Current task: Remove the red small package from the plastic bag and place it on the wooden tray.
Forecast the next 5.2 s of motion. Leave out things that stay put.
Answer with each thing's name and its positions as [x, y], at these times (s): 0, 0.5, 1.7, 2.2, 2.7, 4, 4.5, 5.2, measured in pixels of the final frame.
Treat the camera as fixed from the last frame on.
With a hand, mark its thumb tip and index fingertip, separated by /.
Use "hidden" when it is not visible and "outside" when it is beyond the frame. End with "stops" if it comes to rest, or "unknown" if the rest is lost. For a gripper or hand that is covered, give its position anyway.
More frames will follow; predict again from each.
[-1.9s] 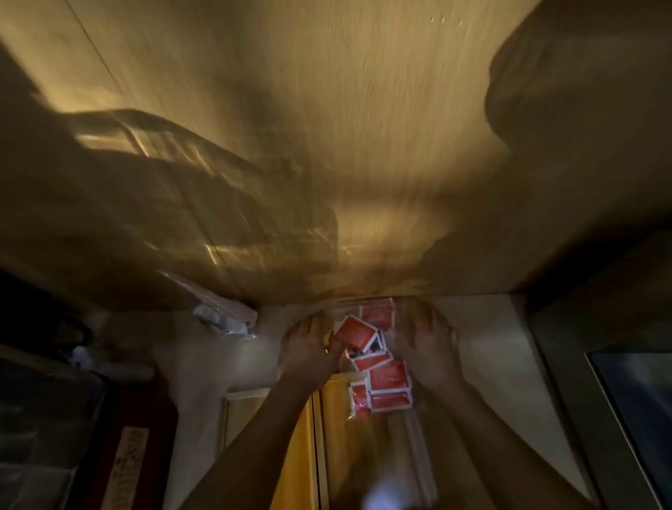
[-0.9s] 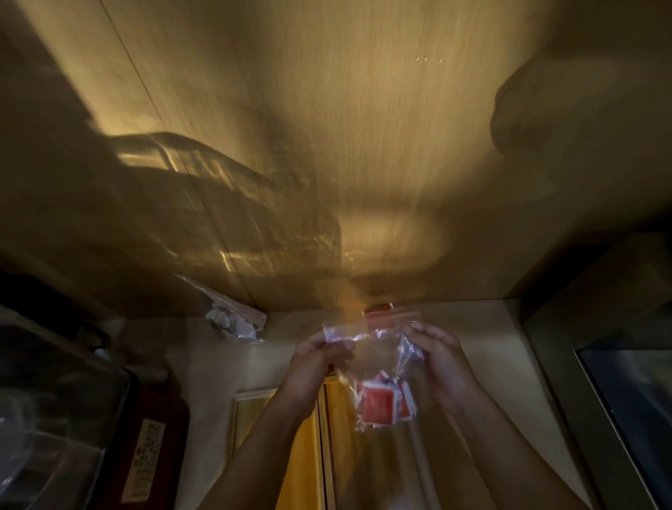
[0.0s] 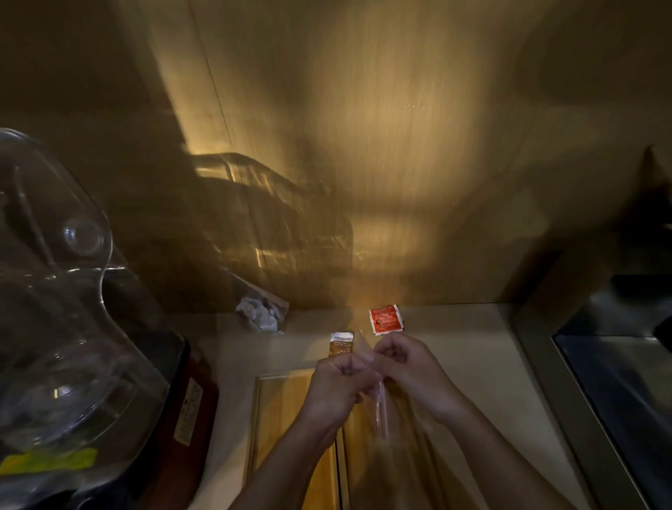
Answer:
clear zip plastic bag: [379, 400] [382, 417] [375, 439] [377, 456] [352, 437] [377, 448] [381, 492] [372, 446]
bunch of red packets: hidden hidden hidden hidden [344, 441] [363, 477] outside [374, 496]
left hand: [382, 371]/[379, 376] [383, 387]/[380, 396] [377, 402]/[372, 418] [364, 431]/[364, 441] [333, 423]/[328, 406] [342, 434]/[351, 433] [338, 432]/[340, 439] [375, 496]/[329, 424]
right hand: [362, 355]/[369, 359] [376, 387]/[377, 393] [368, 421]/[368, 421] [361, 423]/[357, 420] [372, 412]/[374, 413] [419, 394]/[424, 412] [427, 424]/[434, 434] [377, 485]/[384, 413]

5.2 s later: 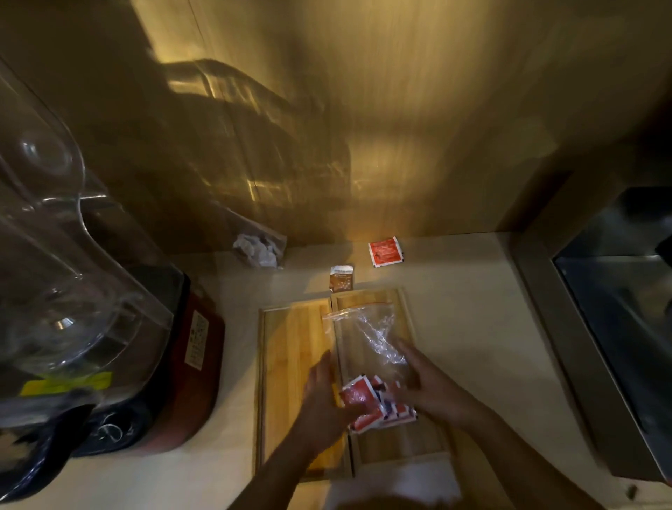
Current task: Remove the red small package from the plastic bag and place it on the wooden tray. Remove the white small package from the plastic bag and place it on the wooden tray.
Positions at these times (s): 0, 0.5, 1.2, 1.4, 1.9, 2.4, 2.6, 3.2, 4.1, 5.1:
clear zip plastic bag: [373, 363] [374, 355] [376, 347] [377, 345] [377, 346] [379, 356] [381, 354] [395, 361] [454, 355] [475, 317]
bunch of red packets: [376, 403] [372, 386] [370, 349] [369, 342] [369, 338] [371, 349] [374, 354] stops
left hand: [377, 403]/[332, 347] [355, 406]/[355, 389] [346, 384]/[349, 386] [351, 363]/[354, 371] [347, 354]/[353, 367] [345, 346]/[351, 357] [344, 339]/[351, 350] [352, 326]/[354, 341] [442, 378]/[445, 375] [264, 234]/[257, 219]
right hand: [378, 394]/[384, 335] [399, 392]/[390, 359] [407, 378]/[402, 380] [405, 363]/[406, 368] [405, 352]/[411, 360] [415, 340]/[415, 348] [416, 333]/[416, 342] [421, 317]/[426, 329] [516, 399]/[519, 398] [324, 262]/[325, 255]

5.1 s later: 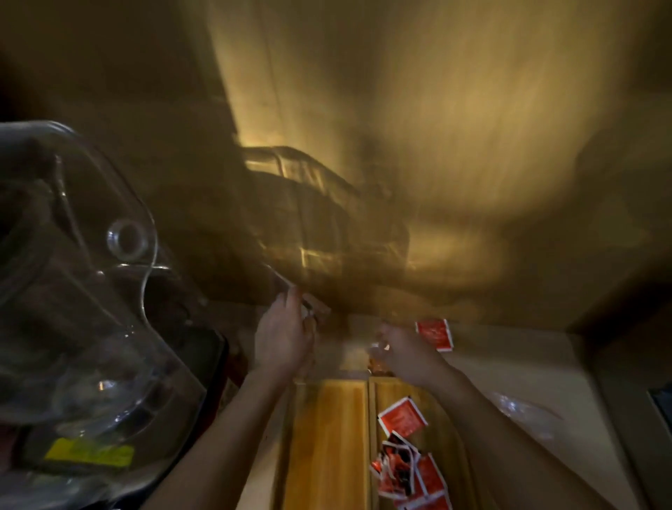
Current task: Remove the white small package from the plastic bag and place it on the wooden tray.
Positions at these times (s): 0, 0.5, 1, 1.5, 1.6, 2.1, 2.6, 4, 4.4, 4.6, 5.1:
clear zip plastic bag: [307, 303] [311, 311] [355, 320] [378, 393] [372, 402] [328, 456] [331, 452] [313, 464] [310, 474] [314, 477] [314, 495]
bunch of white packets: hidden hidden [363, 341] hidden hidden hidden hidden hidden hidden [311, 491] outside
left hand: [310, 310]/[305, 291] [294, 287]/[299, 282] [337, 282]/[341, 291] [368, 372]/[370, 377] [366, 384]/[368, 390] [329, 400]/[328, 418] [344, 422]/[336, 442] [310, 493]/outside [305, 476]/[299, 490] [283, 471]/[279, 471] [286, 477]/[278, 482]
right hand: [367, 347]/[369, 336] [320, 297]/[318, 301] [356, 268]/[353, 279] [364, 330]/[366, 327] [362, 340]/[364, 329] [314, 432]/[318, 415] [329, 435]/[330, 444] [323, 480]/[335, 498] [311, 481]/[321, 503] [332, 466]/[339, 474] [323, 460]/[330, 465]

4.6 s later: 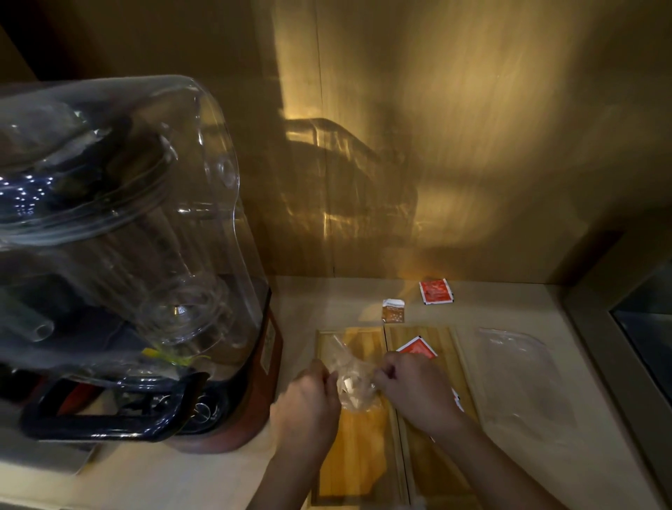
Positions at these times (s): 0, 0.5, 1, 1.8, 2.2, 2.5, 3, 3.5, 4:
clear zip plastic bag: [355, 381] [358, 391] [369, 378] [372, 442] [361, 432] [351, 415] [349, 414] [347, 400] [351, 379]
bunch of white packets: [354, 391] [355, 404] [358, 394] [370, 460] [367, 469] [356, 455] [362, 456] [351, 429] [355, 387]
left hand: [336, 365]/[330, 370] [340, 366]/[331, 375] [391, 399]/[368, 386] [341, 410]/[333, 425] [324, 370]/[323, 373] [329, 360]/[292, 333] [379, 488]/[328, 403] [332, 448]/[321, 442] [327, 398]/[329, 400]
right hand: [373, 363]/[378, 372] [368, 354]/[372, 362] [383, 358]/[394, 375] [401, 400]/[422, 414] [373, 354]/[381, 373] [372, 358]/[371, 340] [380, 468]/[361, 407] [372, 454]/[371, 445] [379, 402]/[382, 412]

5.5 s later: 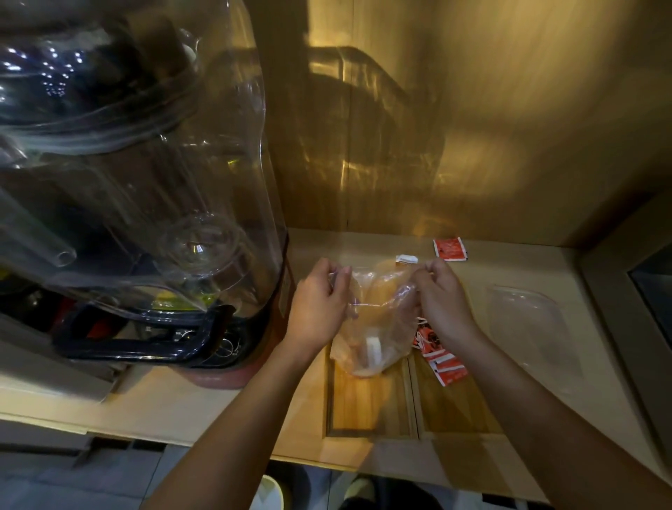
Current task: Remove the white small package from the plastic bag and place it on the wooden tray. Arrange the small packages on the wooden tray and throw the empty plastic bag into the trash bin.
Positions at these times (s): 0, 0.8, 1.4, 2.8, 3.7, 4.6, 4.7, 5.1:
clear zip plastic bag: [376, 318] [463, 275] [533, 319] [538, 302] stops
bunch of white packets: [368, 352] [377, 362] stops
brown and white packet: [406, 264] hidden hidden [414, 258] [406, 253] [364, 318] [364, 317] hidden
red packet with white edges: [449, 248] [449, 248] [449, 248] [450, 246] [449, 266] [425, 312] [425, 313] [426, 319]
left hand: [349, 264]/[349, 281] [450, 221]/[445, 238] [514, 329]/[524, 330] [415, 250]/[394, 247] [397, 248]/[398, 257] [358, 308]/[353, 309] [358, 311]/[347, 301] [402, 283]/[383, 260]
right hand: [415, 267]/[408, 276] [523, 226]/[528, 241] [592, 358]/[596, 359] [452, 244]/[459, 240] [450, 261]/[452, 259] [437, 296]/[444, 305] [440, 292]/[445, 302] [445, 251]/[449, 258]

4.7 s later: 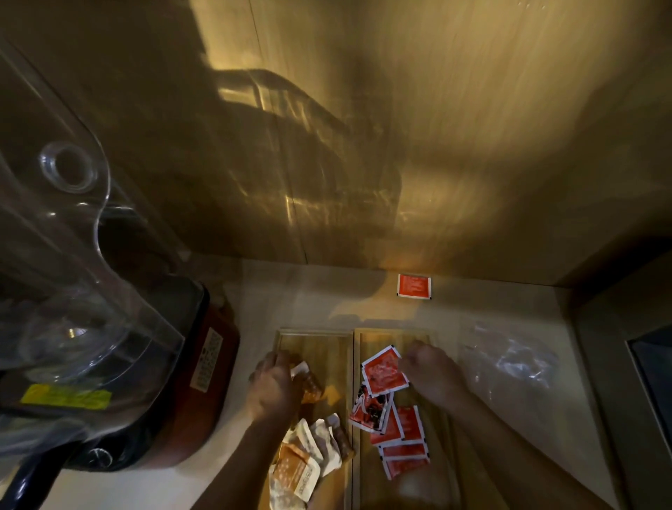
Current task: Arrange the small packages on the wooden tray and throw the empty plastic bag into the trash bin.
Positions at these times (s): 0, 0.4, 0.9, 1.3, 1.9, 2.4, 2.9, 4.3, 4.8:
clear zip plastic bag: [509, 375] [509, 375] [509, 375] [509, 375] [509, 375] [509, 375] [509, 375] [498, 412] [503, 426]
clear zip plastic bag: [511, 367] [511, 367] [511, 367] [511, 367] [511, 367] [511, 367] [511, 367] [504, 401] [505, 411]
brown and white packet: [306, 383] hidden hidden hidden hidden hidden hidden [315, 405] [315, 405]
red packet with white edges: [414, 286] [414, 286] [407, 282] [399, 279] [405, 277] [386, 357] [384, 366] [394, 372] [394, 372]
left hand: [302, 372]/[293, 357] [347, 350]/[333, 312] [348, 352]/[333, 322] [347, 353]/[334, 325] [344, 355]/[334, 334] [357, 368]/[335, 341] [361, 360]/[337, 319] [507, 393]/[498, 365] [494, 365]/[492, 373]
right hand: [398, 353]/[404, 364] [413, 295]/[418, 302] [402, 287]/[412, 292] [414, 289]/[415, 296] [398, 277]/[408, 280] [385, 363]/[394, 360] [399, 350]/[409, 350] [535, 417]/[533, 409] [537, 399]/[532, 388]

